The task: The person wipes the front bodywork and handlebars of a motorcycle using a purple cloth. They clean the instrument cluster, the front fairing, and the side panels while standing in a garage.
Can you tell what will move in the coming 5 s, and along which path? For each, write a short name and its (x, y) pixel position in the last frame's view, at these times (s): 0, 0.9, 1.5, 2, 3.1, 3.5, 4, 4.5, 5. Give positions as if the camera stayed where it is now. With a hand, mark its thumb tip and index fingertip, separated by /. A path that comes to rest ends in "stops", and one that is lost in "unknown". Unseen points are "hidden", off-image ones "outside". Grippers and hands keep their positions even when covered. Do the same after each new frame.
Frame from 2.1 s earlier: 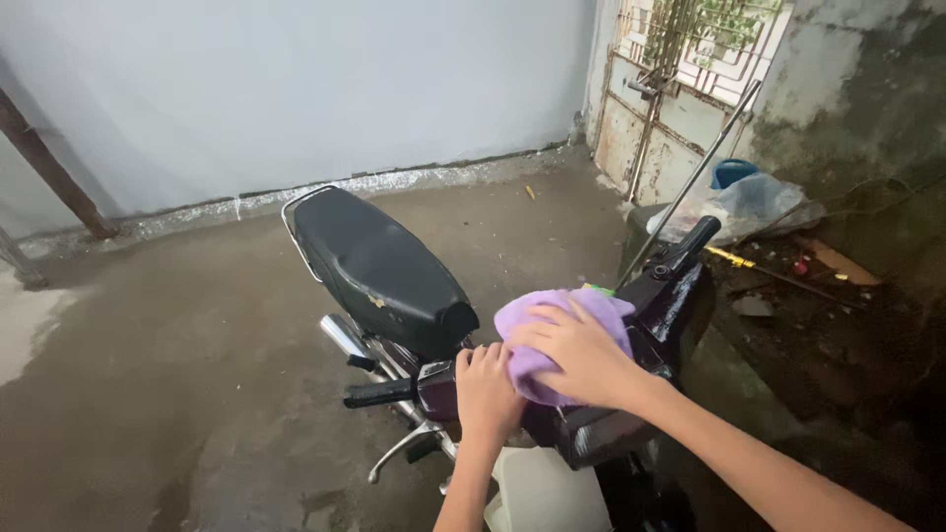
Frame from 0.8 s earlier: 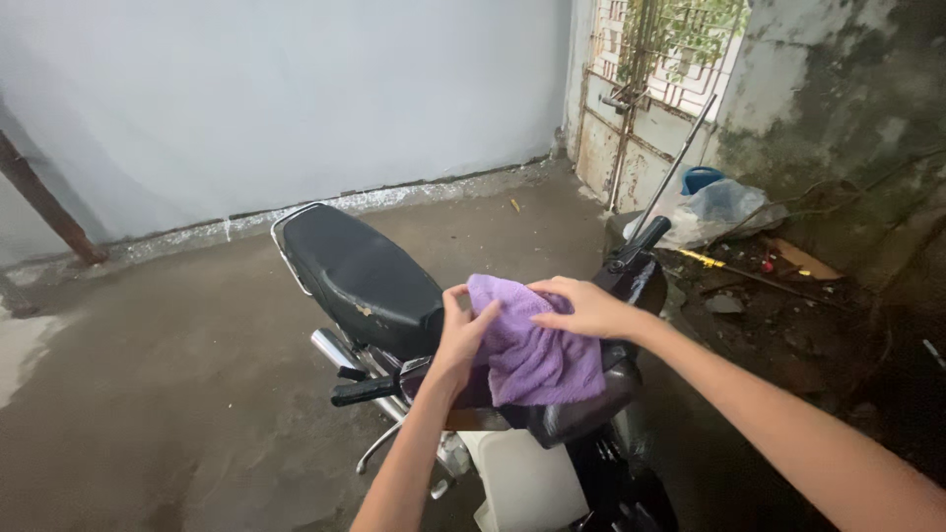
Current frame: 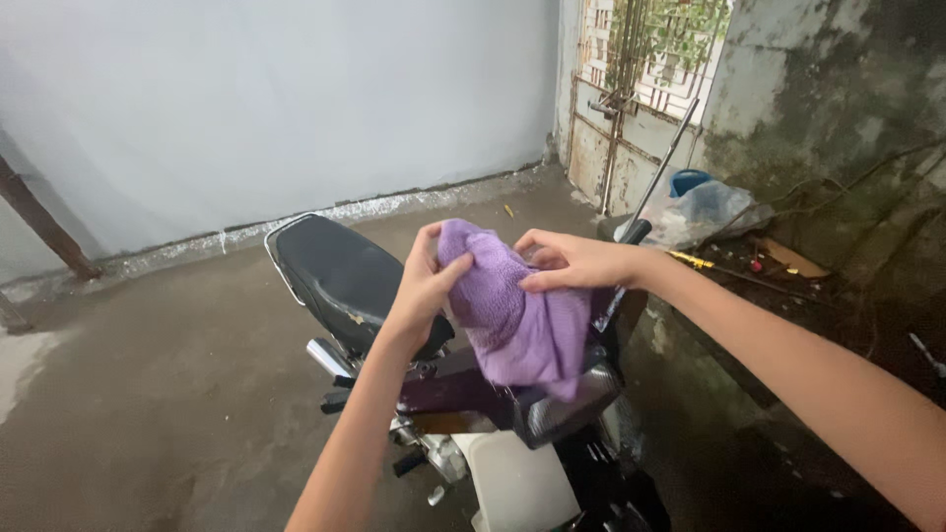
purple cloth: (520, 310) (524, 334) (519, 329) (508, 327) (517, 321) (524, 322) (519, 323) (523, 348) (559, 332)
left hand: (469, 254)/(452, 221) (486, 369)/(501, 362) (459, 330)/(460, 307) (465, 356)/(464, 353) (458, 352)/(458, 370) (458, 354)/(459, 369) (455, 350)/(453, 368) (459, 354)/(463, 353) (512, 333)/(514, 312)
right hand: (521, 290)/(509, 260) (568, 348)/(544, 338) (479, 354)/(472, 324) (493, 347)/(503, 315) (474, 325)/(480, 309) (480, 336)/(480, 314) (481, 334)/(471, 319) (498, 370)/(490, 346) (535, 337)/(529, 311)

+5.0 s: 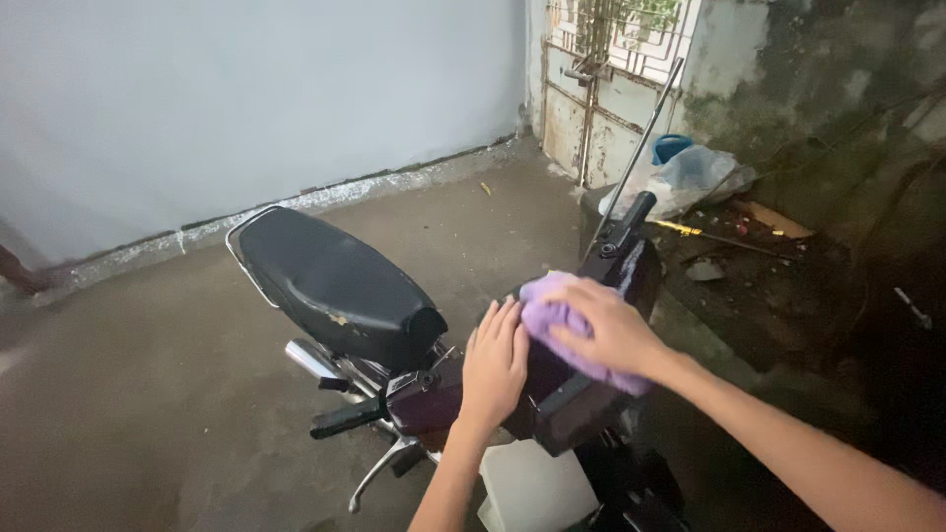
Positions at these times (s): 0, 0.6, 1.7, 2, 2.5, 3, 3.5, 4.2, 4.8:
purple cloth: (576, 325) (610, 245) (620, 261) (605, 260) (608, 248) (619, 247) (636, 242) (617, 238) (610, 247)
left hand: (524, 330)/(522, 304) (525, 328)/(522, 303) (516, 328)/(520, 305) (518, 326)/(519, 304) (514, 330)/(520, 306) (515, 325)/(519, 302) (525, 319)/(522, 298) (538, 308)/(525, 289) (544, 309)/(530, 294)
right hand: (550, 332)/(540, 304) (605, 225)/(606, 207) (594, 255)/(586, 244) (593, 258)/(589, 243) (588, 237)/(587, 224) (616, 237)/(614, 223) (633, 229)/(649, 212) (603, 226)/(637, 211) (590, 237)/(615, 216)

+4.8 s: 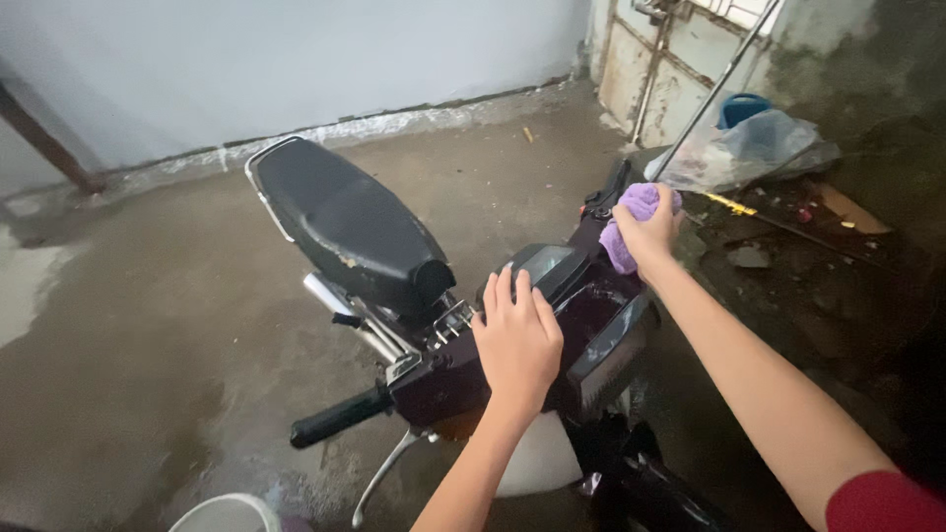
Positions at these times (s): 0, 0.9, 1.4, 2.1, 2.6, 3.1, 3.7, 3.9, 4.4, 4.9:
purple cloth: (636, 225) (636, 333) (609, 400) (597, 319) (578, 320) (519, 354) (501, 352) (492, 333) (478, 357) (450, 374)
left hand: (535, 295)/(524, 275) (536, 296)/(521, 277) (532, 301)/(515, 279) (538, 322)/(530, 282) (497, 353)/(485, 307) (444, 330)/(428, 302) (513, 338)/(489, 312) (479, 291)/(471, 305) (485, 348)/(475, 336) (450, 350)/(442, 336)
right hand: (614, 211)/(648, 189) (616, 313)/(655, 297) (611, 377)/(652, 383) (566, 324)/(575, 283) (550, 306)/(534, 276) (476, 280)/(460, 255) (545, 250)/(524, 255) (540, 255)/(526, 259) (538, 260)/(529, 271) (531, 260)/(529, 264)

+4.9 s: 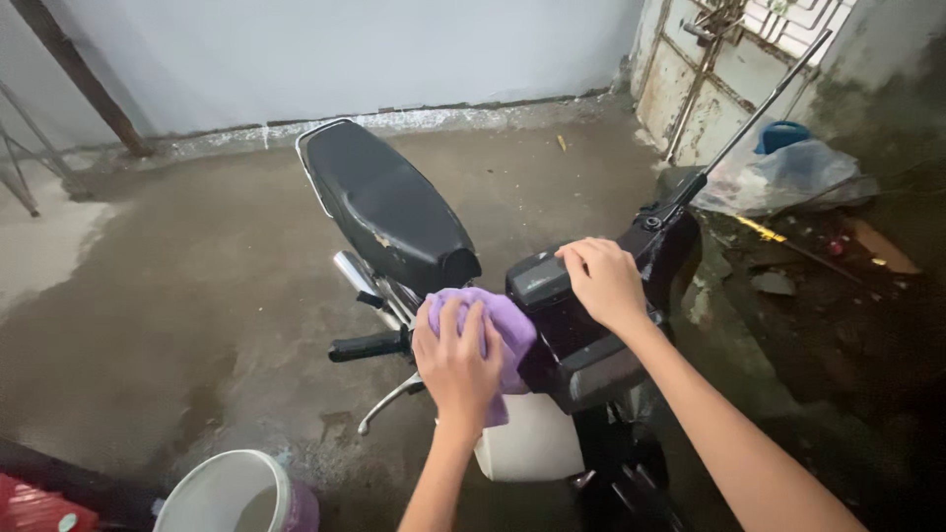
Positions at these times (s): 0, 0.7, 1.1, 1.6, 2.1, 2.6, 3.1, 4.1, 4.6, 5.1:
purple cloth: (482, 340) (460, 353) (436, 332) (461, 330) (472, 321) (479, 329) (454, 338) (475, 335) (478, 335) (484, 333)
left hand: (484, 319)/(478, 305) (464, 356)/(454, 334) (446, 304)/(434, 310) (494, 296)/(483, 300) (502, 315)/(496, 289) (506, 312)/(500, 289) (469, 351)/(458, 320) (489, 303)/(470, 299) (493, 292)/(484, 298) (509, 322)/(501, 297)
right hand: (565, 249)/(561, 255) (567, 257)/(558, 263) (567, 253)/(559, 262) (552, 257)/(554, 259) (555, 252)/(556, 258) (559, 251)/(559, 257) (551, 264)/(557, 261) (540, 278)/(557, 262) (538, 278)/(556, 264) (539, 270)/(554, 262)

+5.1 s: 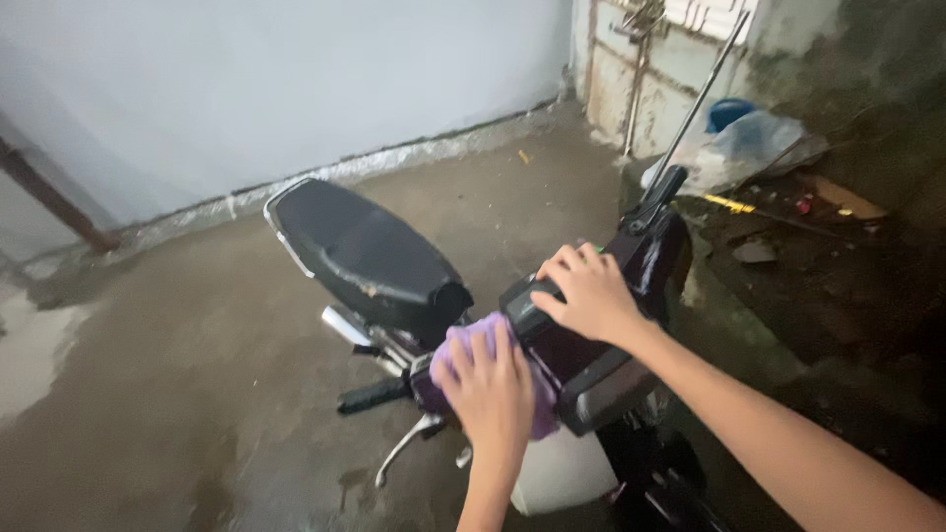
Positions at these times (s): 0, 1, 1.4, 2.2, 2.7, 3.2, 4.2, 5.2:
purple cloth: (491, 369) (484, 377) (457, 374) (559, 309) (540, 305) (539, 286) (602, 329) (612, 349)
left hand: (513, 353)/(501, 329) (496, 366)/(485, 330) (452, 362)/(446, 342) (530, 254)/(528, 225) (498, 341)/(485, 331) (496, 343)/(490, 327) (496, 345)/(491, 332) (506, 333)/(497, 315)
right hand: (532, 293)/(544, 282) (537, 294)/(544, 283) (532, 298)/(540, 282) (560, 261)/(549, 249) (468, 327)/(478, 283) (497, 279)/(510, 270) (591, 344)/(590, 293) (604, 384)/(589, 330)

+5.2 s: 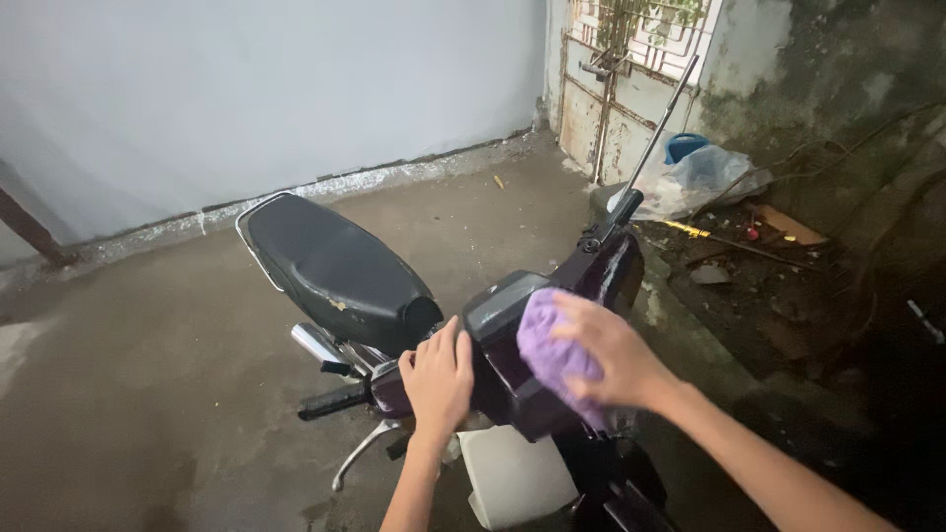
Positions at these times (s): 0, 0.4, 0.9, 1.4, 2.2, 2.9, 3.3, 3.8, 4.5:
purple cloth: (562, 352) (587, 284) (604, 256) (616, 263) (620, 240) (608, 265) (601, 252) (599, 262) (595, 256)
left hand: (465, 337)/(458, 322) (552, 303)/(539, 279) (551, 294)/(533, 273) (550, 294)/(532, 274) (549, 293)/(531, 276) (551, 285)/(528, 275) (550, 293)/(527, 278) stops
right hand: (554, 385)/(541, 334) (585, 267)/(597, 243) (603, 244)/(595, 238) (616, 257)/(622, 206) (602, 226)/(615, 207) (592, 265)/(606, 249) (574, 264)/(585, 236) (568, 279)/(575, 256) (569, 249)/(579, 221)

